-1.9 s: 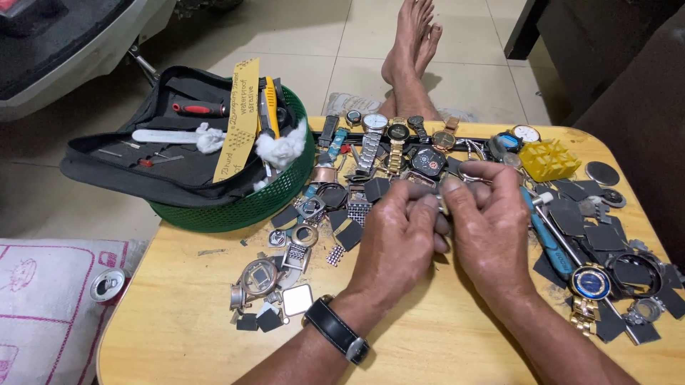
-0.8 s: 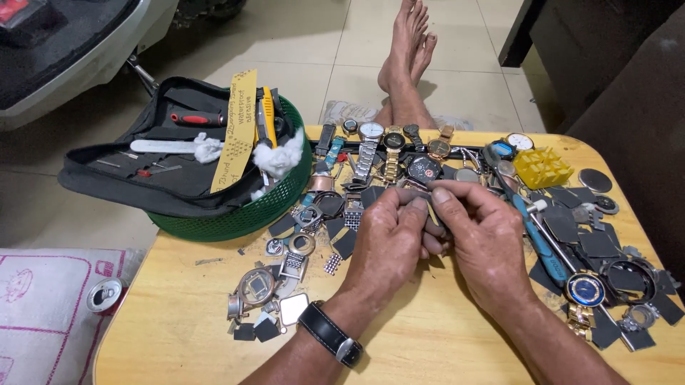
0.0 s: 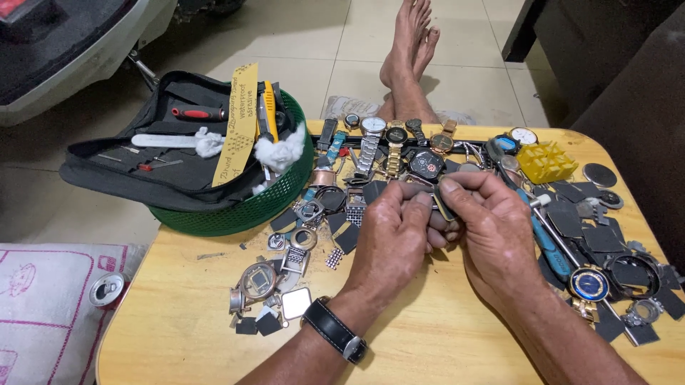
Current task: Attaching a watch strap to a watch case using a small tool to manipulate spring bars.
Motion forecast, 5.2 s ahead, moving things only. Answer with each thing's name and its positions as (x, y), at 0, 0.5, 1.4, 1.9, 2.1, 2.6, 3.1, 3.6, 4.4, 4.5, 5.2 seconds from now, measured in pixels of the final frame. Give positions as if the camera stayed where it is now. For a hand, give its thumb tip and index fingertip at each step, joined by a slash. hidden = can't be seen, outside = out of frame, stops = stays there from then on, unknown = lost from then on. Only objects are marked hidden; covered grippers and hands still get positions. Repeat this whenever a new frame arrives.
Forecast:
small folded piece of dark sandpaper: (444, 206) (443, 201) (435, 203) (440, 193) (442, 192) (444, 206) (444, 195) (440, 200) (435, 202) (435, 203) (443, 194)
right hand: (444, 184)/(446, 178) (442, 182)/(445, 175) (435, 191)/(447, 176) (443, 182)/(458, 171) (448, 179)/(458, 172) (442, 183)/(454, 182) (456, 175)/(465, 177) (446, 178)/(451, 180) (444, 185)/(458, 171) (444, 186)/(460, 172) (456, 181)/(466, 172)

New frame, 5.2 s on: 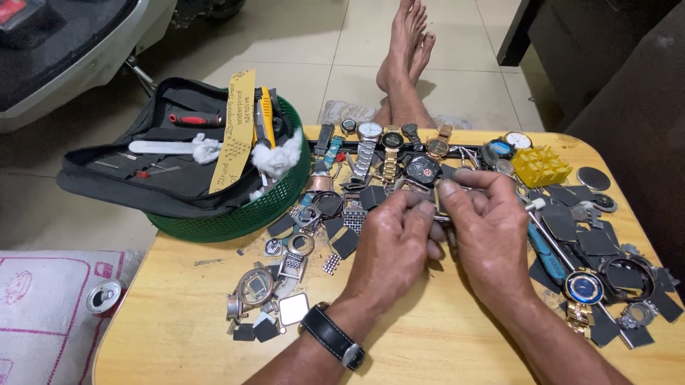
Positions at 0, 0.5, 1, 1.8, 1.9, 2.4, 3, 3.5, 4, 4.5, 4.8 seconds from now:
small silver metal watch case: (439, 218) (434, 217) (425, 208) (435, 211) (429, 205) (438, 216) (431, 215) (441, 217) (422, 211) (440, 215) (443, 212)
small folded piece of dark sandpaper: (439, 199) (436, 204) (433, 209) (444, 198) (440, 203) (439, 199) (436, 206) (441, 197) (428, 212) (444, 196) (450, 197)
left hand: (427, 207)/(440, 206) (423, 206)/(436, 209) (415, 201)/(426, 200) (416, 202)/(428, 206) (411, 198)/(425, 202) (427, 206)/(434, 208) (424, 202)/(437, 207) (426, 204)/(437, 206) (421, 206)/(427, 201) (423, 203)/(430, 203) (424, 205)/(433, 207)
right hand: (452, 186)/(462, 177) (446, 189)/(455, 177) (438, 191)/(449, 177) (452, 183)/(456, 177) (442, 186)/(449, 174) (451, 184)/(460, 174) (438, 189)/(446, 180) (454, 184)/(463, 176) (436, 206)/(447, 178) (454, 183)/(462, 175) (458, 182)/(464, 177)

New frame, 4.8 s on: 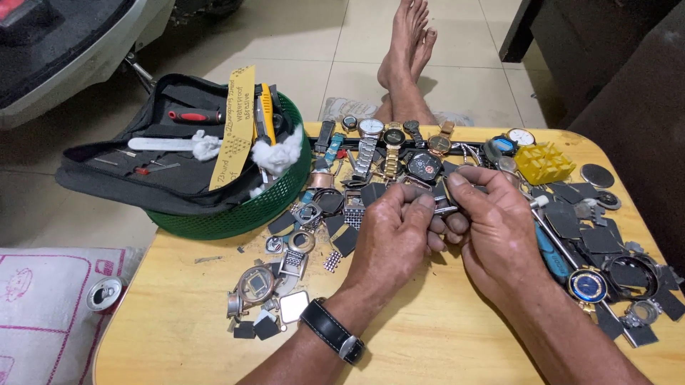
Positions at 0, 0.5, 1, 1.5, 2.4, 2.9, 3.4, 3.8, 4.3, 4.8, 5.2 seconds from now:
small silver metal watch case: (442, 207) (426, 204) (430, 209) (429, 209) (443, 218) (441, 216) (429, 209) (427, 210) (435, 212) (430, 211) (438, 216)
small folded piece of dark sandpaper: (448, 192) (435, 206) (434, 202) (435, 208) (439, 199) (439, 198) (433, 206) (432, 209) (439, 196) (435, 209) (439, 200)
left hand: (423, 200)/(432, 203) (413, 196)/(421, 199) (420, 202)/(427, 202) (421, 201)/(429, 204) (436, 213)/(439, 210) (437, 213)/(438, 211) (420, 198)/(430, 200) (418, 199)/(427, 202) (431, 211)/(432, 207) (429, 206)/(432, 208) (435, 210)/(438, 211)
right hand: (457, 177)/(463, 172) (441, 188)/(451, 171) (443, 187)/(452, 176) (435, 189)/(438, 184) (449, 191)/(459, 177) (448, 189)/(459, 175) (443, 191)/(455, 174) (441, 195)/(445, 186) (446, 192)/(453, 175) (443, 202)/(452, 178) (446, 194)/(454, 177)

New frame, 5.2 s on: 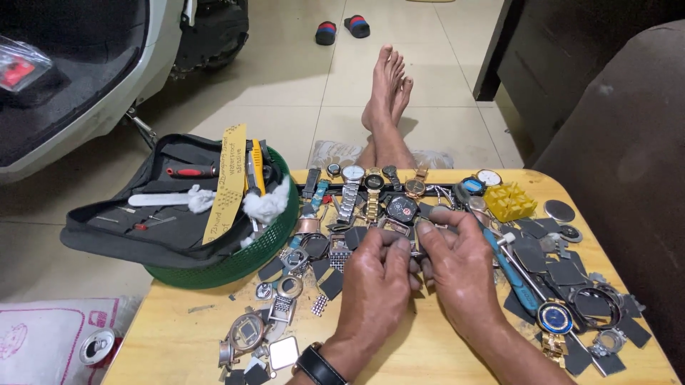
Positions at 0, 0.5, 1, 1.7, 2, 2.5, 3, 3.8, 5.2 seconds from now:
small silver metal watch case: (414, 255) (415, 250) (408, 249) (414, 252) (407, 243) (419, 247) (420, 249) (408, 244) (413, 243)
left hand: (411, 249)/(415, 250) (411, 247)/(415, 246) (403, 244)/(410, 240) (408, 246)/(413, 240) (403, 242)/(406, 234) (410, 245)/(412, 241) (413, 246)/(415, 242) (397, 236)/(406, 236) (400, 236)/(407, 236)
right hand: (421, 233)/(429, 216) (420, 227)/(430, 212) (415, 234)/(424, 209) (422, 231)/(431, 214) (419, 235)/(430, 213) (427, 224)/(434, 210) (423, 224)/(425, 214) (413, 225)/(419, 215) (413, 218)/(423, 213)

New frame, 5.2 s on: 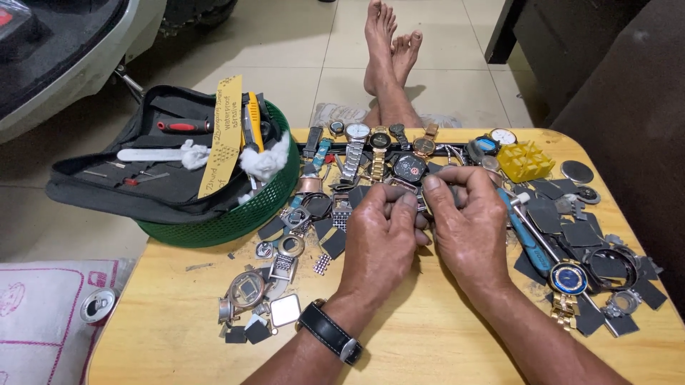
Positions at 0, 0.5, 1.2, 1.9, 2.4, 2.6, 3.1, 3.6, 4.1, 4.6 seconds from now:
small folded piece of dark sandpaper: (425, 198) (427, 205) (419, 207) (423, 204) (424, 197) (423, 202) (424, 200) (419, 203) (413, 213) (423, 196)
right hand: (422, 180)/(432, 176) (429, 185)/(429, 180) (420, 191)/(420, 184) (424, 188)/(425, 183) (432, 187)/(440, 174) (428, 189)/(438, 177) (429, 186)/(438, 176) (425, 190)/(440, 175) (417, 195)/(433, 176) (433, 183)/(447, 175)

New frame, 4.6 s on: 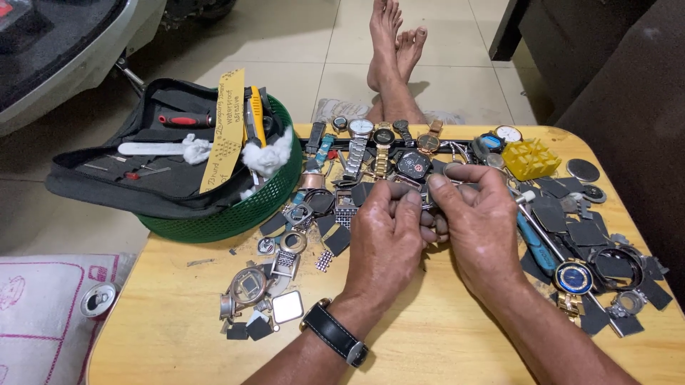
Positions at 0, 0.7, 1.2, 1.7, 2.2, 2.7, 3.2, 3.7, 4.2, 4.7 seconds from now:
left hand: (412, 195)/(420, 197) (417, 197)/(428, 194) (415, 197)/(425, 195) (411, 198)/(422, 197) (414, 200)/(424, 199) (417, 197)/(427, 201) (417, 200)/(430, 202) (423, 201)/(432, 204) (418, 200)/(430, 202) (422, 204)/(433, 209)

